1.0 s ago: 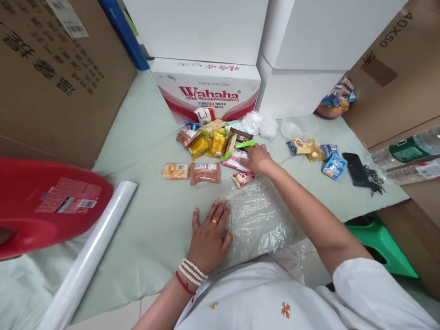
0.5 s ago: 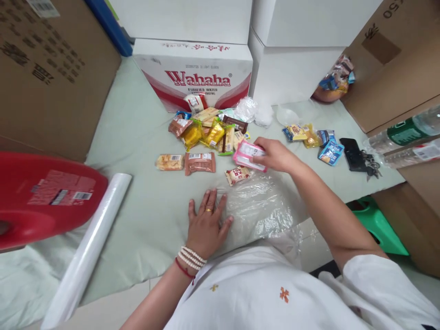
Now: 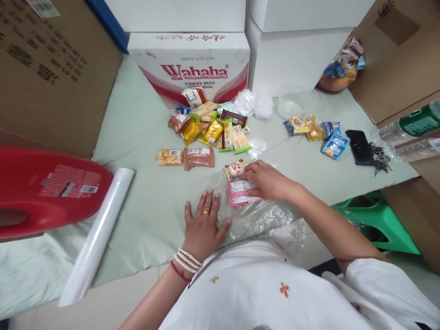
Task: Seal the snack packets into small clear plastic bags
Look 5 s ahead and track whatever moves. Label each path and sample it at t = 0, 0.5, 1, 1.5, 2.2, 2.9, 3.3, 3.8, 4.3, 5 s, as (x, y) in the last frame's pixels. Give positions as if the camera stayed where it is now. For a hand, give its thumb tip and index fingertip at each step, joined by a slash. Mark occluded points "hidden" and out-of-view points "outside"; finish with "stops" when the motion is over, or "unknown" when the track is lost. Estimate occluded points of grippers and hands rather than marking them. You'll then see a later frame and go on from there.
clear plastic wrap sheet: (253, 207) (253, 207) (253, 207) (248, 211) (241, 193) (251, 187) (250, 188) (246, 191) (242, 192) (256, 190)
left hand: (227, 218)/(220, 195) (226, 218)/(217, 194) (227, 218)/(218, 194) (217, 232)/(222, 208) (207, 197)/(206, 205) (235, 198)/(244, 189) (235, 198)/(244, 189) (236, 198)/(243, 191) (199, 193)/(203, 184) (242, 193)/(246, 194)
right hand: (246, 198)/(239, 183) (249, 202)/(235, 185) (252, 200)/(239, 181) (250, 213)/(238, 188) (267, 185)/(272, 192) (261, 171)/(265, 170) (232, 165)/(232, 168) (236, 179)/(235, 180) (246, 205)/(228, 202) (250, 214)/(238, 210)

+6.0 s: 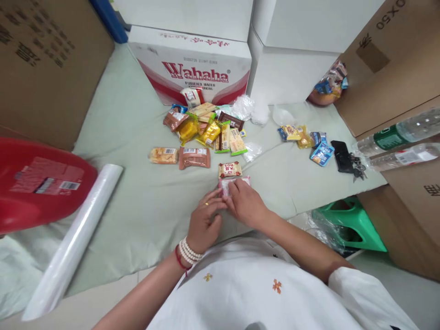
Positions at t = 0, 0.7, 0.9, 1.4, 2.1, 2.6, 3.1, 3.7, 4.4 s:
pink snack packets: (234, 187) (237, 185) (237, 179) (242, 180) (313, 89) (280, 110) (285, 112) stops
clear plastic wrap sheet: (236, 186) (238, 184) (238, 179) (242, 182) (313, 89) (280, 110) (285, 112) stops
clear plastic wrap sheet: (252, 151) (252, 151) (252, 151) (252, 151) (252, 151) (252, 151) (254, 147) (254, 163) (245, 175)
left hand: (219, 213)/(230, 207) (225, 194)/(231, 173) (226, 188)/(235, 173) (236, 182)/(234, 164) (222, 182)/(222, 185) (212, 191)/(211, 193) (212, 184)/(210, 187) (240, 177)/(235, 183) (227, 183)/(224, 188)
right hand: (224, 198)/(228, 192) (236, 194)/(229, 190) (233, 205)/(225, 191) (246, 182)/(244, 170) (318, 84)/(318, 77) (285, 98)/(285, 100) (261, 151)/(259, 154) (261, 167)/(263, 169) (266, 164)/(268, 166)

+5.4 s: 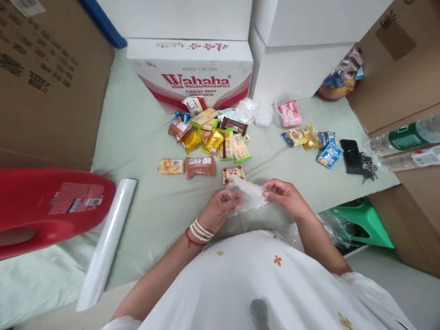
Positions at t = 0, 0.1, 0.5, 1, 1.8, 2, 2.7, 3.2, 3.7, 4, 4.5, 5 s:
clear plastic wrap sheet: (247, 193) (251, 196) (256, 195) (245, 204) (261, 200) (267, 202) (260, 213) stops
green-edged cracker packets: (236, 147) (236, 147) (236, 147) (236, 147) (236, 147) (236, 147) (234, 145) (232, 142) (247, 142) (259, 188) (250, 185) (249, 191)
left hand: (242, 203)/(232, 202) (236, 205)/(226, 202) (235, 203)/(231, 206) (226, 188)/(234, 189) (225, 201)/(232, 192) (239, 197)/(243, 183) (238, 208)/(242, 193) (238, 208)/(242, 193) (238, 208)/(242, 192) (240, 208)/(238, 188) (240, 210)/(233, 187) (234, 207)/(232, 185)
right hand: (262, 194)/(261, 190) (270, 192)/(269, 190) (280, 170)/(280, 169) (240, 189)/(244, 195) (279, 181)/(273, 179) (282, 182)/(282, 185) (238, 147)/(244, 149) (235, 141)/(239, 146) (245, 145)/(245, 144) (265, 191)/(260, 186) (254, 193)/(254, 177) (257, 197)/(248, 184)

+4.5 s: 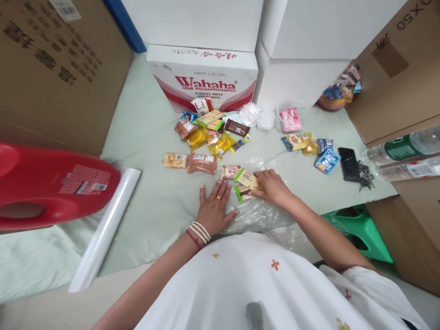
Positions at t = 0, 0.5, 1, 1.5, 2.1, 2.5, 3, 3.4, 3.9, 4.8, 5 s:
clear plastic wrap sheet: (258, 204) (258, 204) (258, 204) (256, 190) (258, 182) (259, 185) (258, 190) (247, 191) (243, 191) (262, 190) (264, 191)
green-edged cracker packets: (247, 184) (246, 190) (249, 192) (253, 192) (254, 190) (254, 189) (254, 192) (249, 192) (250, 192) (253, 191) (254, 191)
left hand: (236, 209)/(231, 186) (231, 205)/(230, 184) (222, 207)/(227, 187) (221, 212)/(226, 213) (236, 211)/(247, 203) (238, 195)/(248, 190) (239, 196)/(247, 190) (227, 190)/(225, 170) (214, 193)/(218, 195) (251, 201)/(256, 190) (250, 201)/(258, 190)
right hand: (251, 192)/(252, 177) (254, 196)/(246, 183) (256, 199)/(249, 183) (280, 215)/(273, 215) (269, 179)/(269, 184) (260, 167)/(260, 159) (254, 183)/(244, 185) (256, 200)/(243, 200) (255, 205)/(247, 203) (274, 195)/(272, 194) (274, 192)/(280, 186)

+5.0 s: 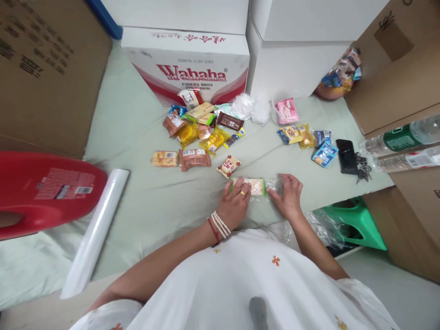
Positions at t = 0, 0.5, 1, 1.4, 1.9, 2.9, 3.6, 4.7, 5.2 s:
clear plastic wrap sheet: (260, 187) (239, 183) (246, 183) (243, 184) (286, 145) (280, 109) stops
green-edged cracker packets: (250, 187) (237, 183) (246, 185) (243, 184) (286, 145) (280, 109) stops
blue and yellow snack packet: (289, 134) (289, 134) (289, 134) (289, 134) (289, 134) (289, 134) (278, 134) (292, 94) (292, 94)
left hand: (246, 197)/(254, 186) (244, 202)/(252, 194) (216, 195)/(224, 191) (241, 189)/(238, 173) (231, 188)/(232, 181) (212, 205)/(217, 205) stops
right hand: (271, 188)/(277, 181) (245, 180)/(242, 182) (240, 198)/(232, 187) (248, 179)/(242, 171) (293, 140)/(294, 129) (304, 123)/(304, 126) (275, 135)/(281, 128) (309, 113)/(311, 120) (308, 130)/(304, 134)

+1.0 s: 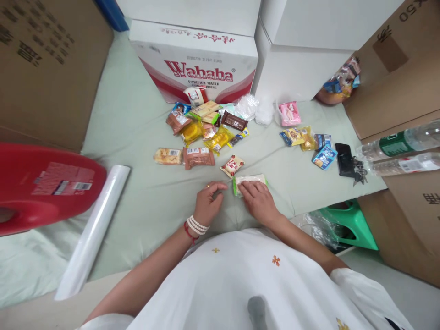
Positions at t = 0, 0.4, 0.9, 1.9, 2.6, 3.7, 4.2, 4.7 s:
clear plastic wrap sheet: (249, 182) (247, 183) (290, 146) (283, 111) (283, 111) (283, 111) (283, 111) hidden
green-edged cracker packets: (249, 184) (247, 183) (290, 146) (283, 111) (283, 111) (283, 111) (283, 111) hidden
blue and yellow snack packet: (292, 138) (292, 138) (292, 138) (292, 138) (281, 135) (298, 97) stops
yellow snack packet: (309, 139) (309, 139) (309, 139) (309, 139) (309, 139) (309, 139) (301, 139) (277, 107)
left hand: (220, 194)/(227, 190) (246, 188)/(243, 173) (236, 187)/(236, 180) (216, 203)/(220, 204) (214, 203)/(222, 204) stops
right hand: (243, 197)/(235, 186) (254, 178)/(247, 171) (297, 141)/(298, 131) (306, 126)/(305, 129) (278, 136)/(283, 129) (310, 117)/(311, 123) (309, 133)/(305, 137) (282, 97)/(280, 100)

